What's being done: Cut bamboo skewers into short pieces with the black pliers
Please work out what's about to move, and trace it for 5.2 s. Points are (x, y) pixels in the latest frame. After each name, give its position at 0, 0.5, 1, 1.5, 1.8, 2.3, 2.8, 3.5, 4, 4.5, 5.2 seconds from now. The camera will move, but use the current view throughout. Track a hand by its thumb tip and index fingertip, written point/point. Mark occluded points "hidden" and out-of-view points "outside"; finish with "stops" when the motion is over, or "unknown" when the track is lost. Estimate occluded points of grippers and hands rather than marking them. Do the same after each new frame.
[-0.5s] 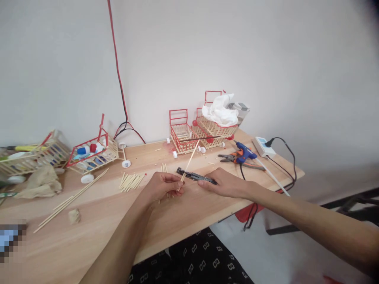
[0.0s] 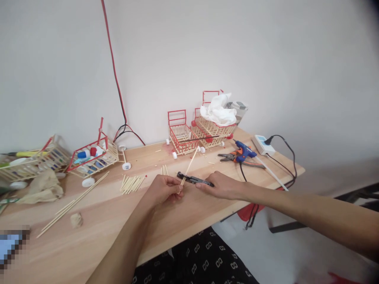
black pliers: (194, 180) (193, 181) (193, 180) (193, 180) (192, 181) (193, 179) (222, 134) (226, 140) (184, 142) (175, 148) (176, 145)
bamboo skewer: (189, 167) (188, 167) (189, 167) (188, 167) (187, 169) (197, 161) (197, 161) (196, 159) (172, 150) (166, 151) (170, 158)
short bamboo piece: (181, 185) (181, 185) (181, 185) (181, 183) (180, 185) (173, 181) hidden hidden hidden (163, 160) (169, 164)
left hand: (185, 187)/(184, 188) (184, 189)/(183, 190) (186, 188)/(184, 190) (182, 188)/(183, 189) (181, 189)/(182, 191) (176, 185)/(174, 187) (193, 169)/(194, 171) (195, 175)/(191, 179) (180, 163)/(176, 166) (169, 165)/(168, 166) (172, 170)/(174, 167)
right hand: (197, 185)/(215, 192) (196, 186)/(213, 193) (196, 186)/(214, 193) (193, 184)/(214, 193) (193, 183)/(211, 193) (197, 181)/(216, 192) (217, 140)/(211, 151) (221, 145)/(211, 154) (175, 153)/(178, 160) (166, 157)/(164, 156) (168, 157)/(175, 163)

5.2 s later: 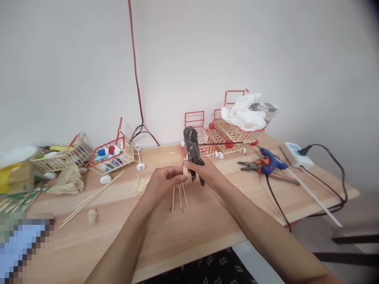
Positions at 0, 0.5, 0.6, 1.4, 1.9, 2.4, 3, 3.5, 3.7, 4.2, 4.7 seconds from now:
black pliers: (193, 150) (196, 149) (196, 150) (193, 152) (209, 172) (204, 173) (203, 174) (204, 175) stops
bamboo skewer: (185, 163) (187, 162) (187, 163) (182, 162) (191, 157) (194, 162) (193, 164) (195, 166) stops
short bamboo piece: (184, 170) (185, 169) (185, 169) (178, 167) (185, 171) (187, 175) (187, 177) stops
left hand: (187, 177)/(189, 174) (188, 176)/(190, 176) (191, 176)/(192, 174) (183, 172)/(185, 177) (190, 178)/(193, 182) (193, 183)/(194, 185) (193, 184)/(194, 187) (195, 186)/(196, 189) stops
right hand: (183, 163)/(191, 169) (186, 161)/(190, 169) (186, 161)/(190, 169) (190, 164)/(192, 170) (214, 180)/(219, 189) (207, 181)/(214, 190) (205, 182)/(222, 192) (208, 183)/(227, 191) (208, 183)/(228, 191) (208, 182)/(227, 191) (209, 184)/(232, 189)

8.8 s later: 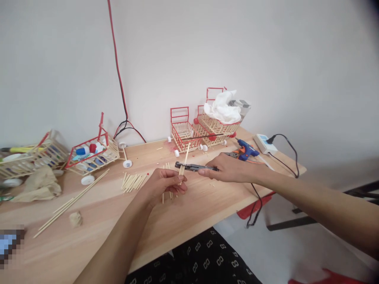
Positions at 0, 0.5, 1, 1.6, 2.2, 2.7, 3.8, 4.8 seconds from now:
black pliers: (195, 167) (195, 166) (195, 166) (195, 167) (196, 170) (195, 173) (190, 170) (247, 129)
bamboo skewer: (185, 161) (186, 159) (186, 159) (186, 159) (186, 164) (186, 165) (196, 159) (196, 159)
left hand: (185, 177)/(187, 181) (185, 176)/(186, 180) (185, 176)/(187, 180) (186, 177)/(187, 181) (187, 179)/(186, 183) (187, 181)/(185, 186) (183, 178)/(180, 185) (198, 160)/(197, 163)
right hand: (200, 173)/(217, 178) (200, 171)/(214, 178) (201, 173)/(214, 179) (200, 172)/(214, 181) (198, 174)/(214, 184) (197, 177)/(212, 185) (192, 172)/(207, 182) (255, 132)/(230, 142)

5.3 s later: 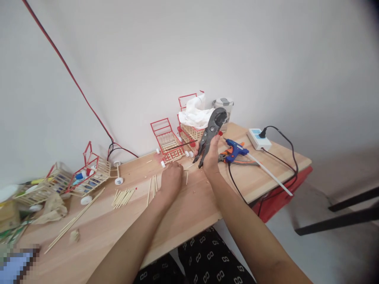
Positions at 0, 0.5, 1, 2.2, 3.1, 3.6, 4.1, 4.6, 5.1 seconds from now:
black pliers: (210, 134) (214, 134) (213, 135) (211, 135) (150, 155) (150, 155) (152, 157) (152, 159) (152, 161)
bamboo skewer: (189, 166) (189, 166) (189, 166) hidden (159, 169) (164, 168) (165, 169) (164, 171) (163, 173)
short bamboo piece: hidden hidden hidden hidden (140, 172) (146, 177) (146, 178) (146, 178) (143, 180)
left hand: (178, 172)/(180, 173) (184, 178)/(184, 179) (138, 188)/(137, 193) (182, 173)/(185, 172) (144, 177)/(153, 184) (147, 182)/(151, 186) (144, 179)/(154, 186) (148, 180)/(151, 180) (146, 182)/(147, 185)
right hand: (219, 134)/(199, 147) (224, 135)/(200, 146) (221, 135)/(200, 147) (220, 135)/(199, 148) (142, 168)/(151, 175) (142, 168)/(149, 175) (145, 170)/(152, 176) stops

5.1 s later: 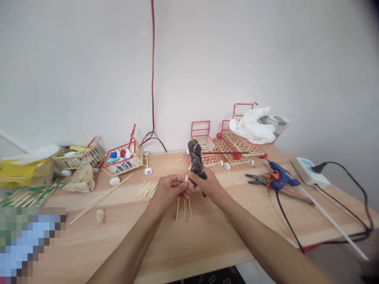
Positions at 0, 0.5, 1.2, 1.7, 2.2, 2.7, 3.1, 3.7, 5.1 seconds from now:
black pliers: (197, 162) (192, 164) (206, 183) (204, 182) (203, 183) (206, 187) (202, 165) (205, 167) (206, 168)
bamboo skewer: (188, 174) (186, 177) (189, 183) (189, 183) (190, 183) (193, 189) hidden hidden hidden
short bamboo piece: (186, 179) (184, 181) (187, 183) (187, 183) (189, 184) (191, 189) hidden hidden hidden
left hand: (191, 183)/(188, 186) (190, 183)/(189, 187) (193, 186)/(192, 188) (192, 187)/(192, 186) (194, 187)/(194, 188) (197, 190)/(195, 192) (158, 179)/(155, 184) (154, 181)/(151, 182) (84, 204)/(88, 201)
right hand: (188, 172)/(193, 179) (187, 175)/(192, 181) (208, 189)/(209, 199) (204, 189)/(211, 201) (205, 189)/(220, 201) (208, 194)/(224, 207) (210, 163)/(205, 182) (208, 163)/(201, 179) (195, 175)/(198, 183)

